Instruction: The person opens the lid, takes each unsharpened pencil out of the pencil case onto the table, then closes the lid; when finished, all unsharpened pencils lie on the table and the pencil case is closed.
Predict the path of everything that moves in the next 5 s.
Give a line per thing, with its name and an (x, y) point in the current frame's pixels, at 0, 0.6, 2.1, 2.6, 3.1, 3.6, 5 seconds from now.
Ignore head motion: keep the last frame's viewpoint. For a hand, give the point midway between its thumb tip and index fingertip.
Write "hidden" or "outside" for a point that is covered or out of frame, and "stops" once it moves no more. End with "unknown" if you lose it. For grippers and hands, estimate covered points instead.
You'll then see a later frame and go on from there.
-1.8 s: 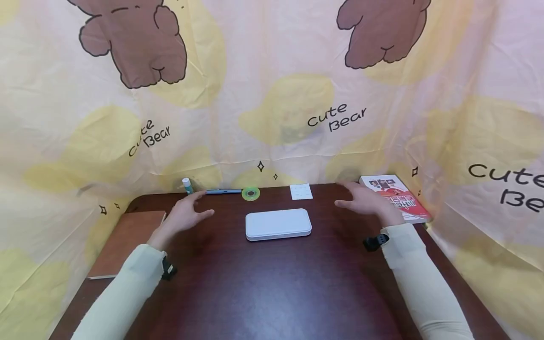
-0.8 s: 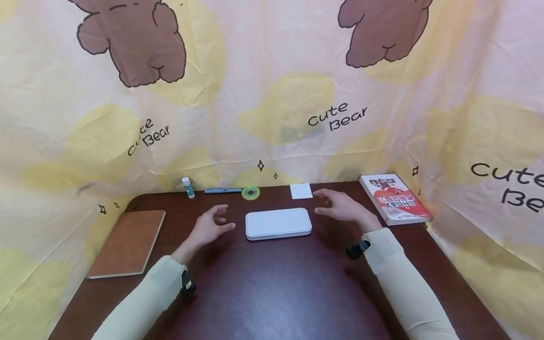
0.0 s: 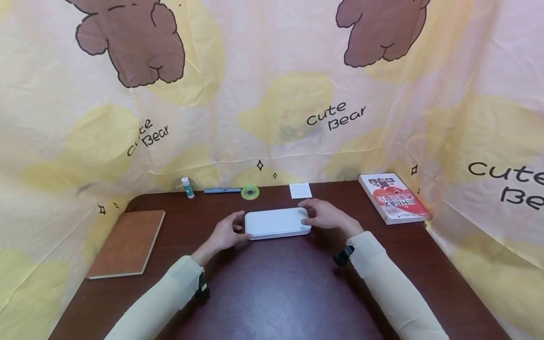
right hand: (305, 214) (296, 220) (289, 223) stops

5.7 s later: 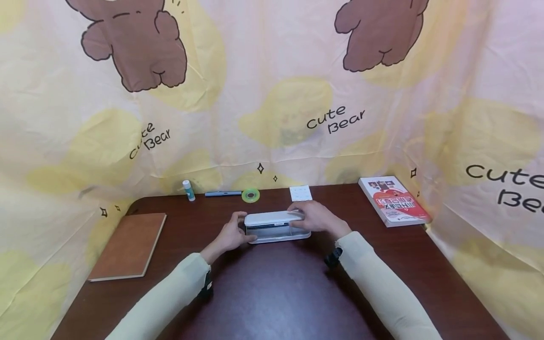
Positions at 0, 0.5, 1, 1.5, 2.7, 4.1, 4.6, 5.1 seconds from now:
blue unsharpened pencil: hidden hidden hidden hidden hidden (272, 226) (281, 220) (303, 210)
right hand: (293, 219) (296, 212) (303, 207) (313, 208) (300, 226) (300, 226) (308, 218) (330, 209)

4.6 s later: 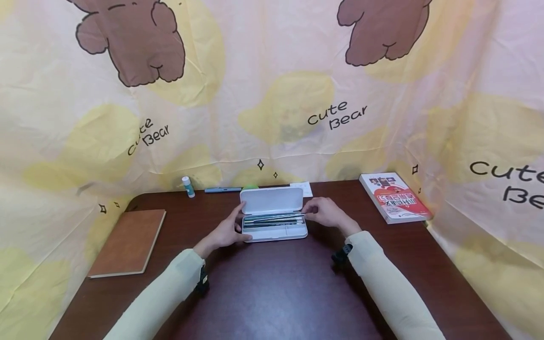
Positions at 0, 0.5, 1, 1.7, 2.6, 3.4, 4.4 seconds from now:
blue unsharpened pencil: (281, 217) (303, 208) (324, 206) (331, 214) stops
right hand: (308, 216) (330, 207) (350, 206) (357, 213) (349, 211) (316, 215) (297, 223)

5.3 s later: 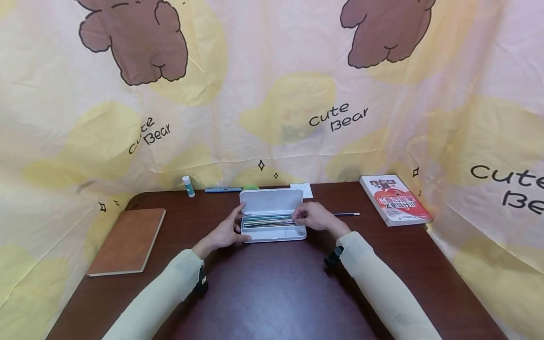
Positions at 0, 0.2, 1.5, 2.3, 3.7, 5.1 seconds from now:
black unsharpened pencil: (271, 224) (276, 223) (326, 214) (332, 219) stops
right hand: (300, 222) (304, 220) (350, 213) (357, 219) (326, 215) (295, 227)

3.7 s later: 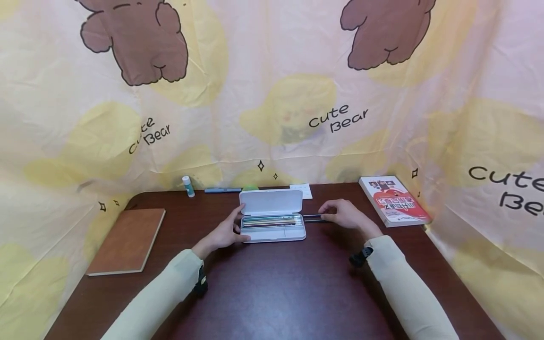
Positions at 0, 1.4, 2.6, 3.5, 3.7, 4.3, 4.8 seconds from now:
dark unsharpened pencil: hidden hidden (283, 220) (322, 217) (328, 219) (333, 225) (338, 226)
right hand: (326, 215) (294, 228) (311, 217) (350, 217) (355, 219) stops

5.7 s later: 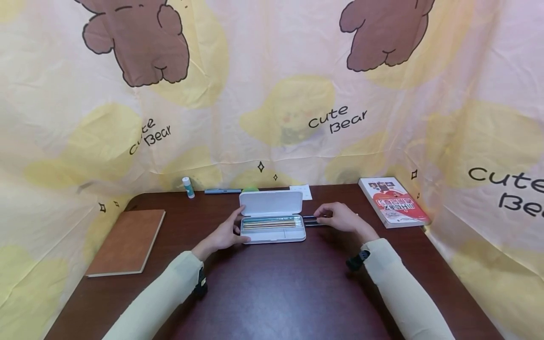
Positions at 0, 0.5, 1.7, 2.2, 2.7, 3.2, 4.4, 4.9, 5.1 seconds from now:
yellow unsharpened pencil: hidden hidden (270, 224) (271, 225) (280, 220) (302, 215) (332, 228) stops
right hand: (321, 219) (302, 223) (296, 229) (296, 227) (307, 221) (329, 216) (357, 227) (356, 225) (352, 222)

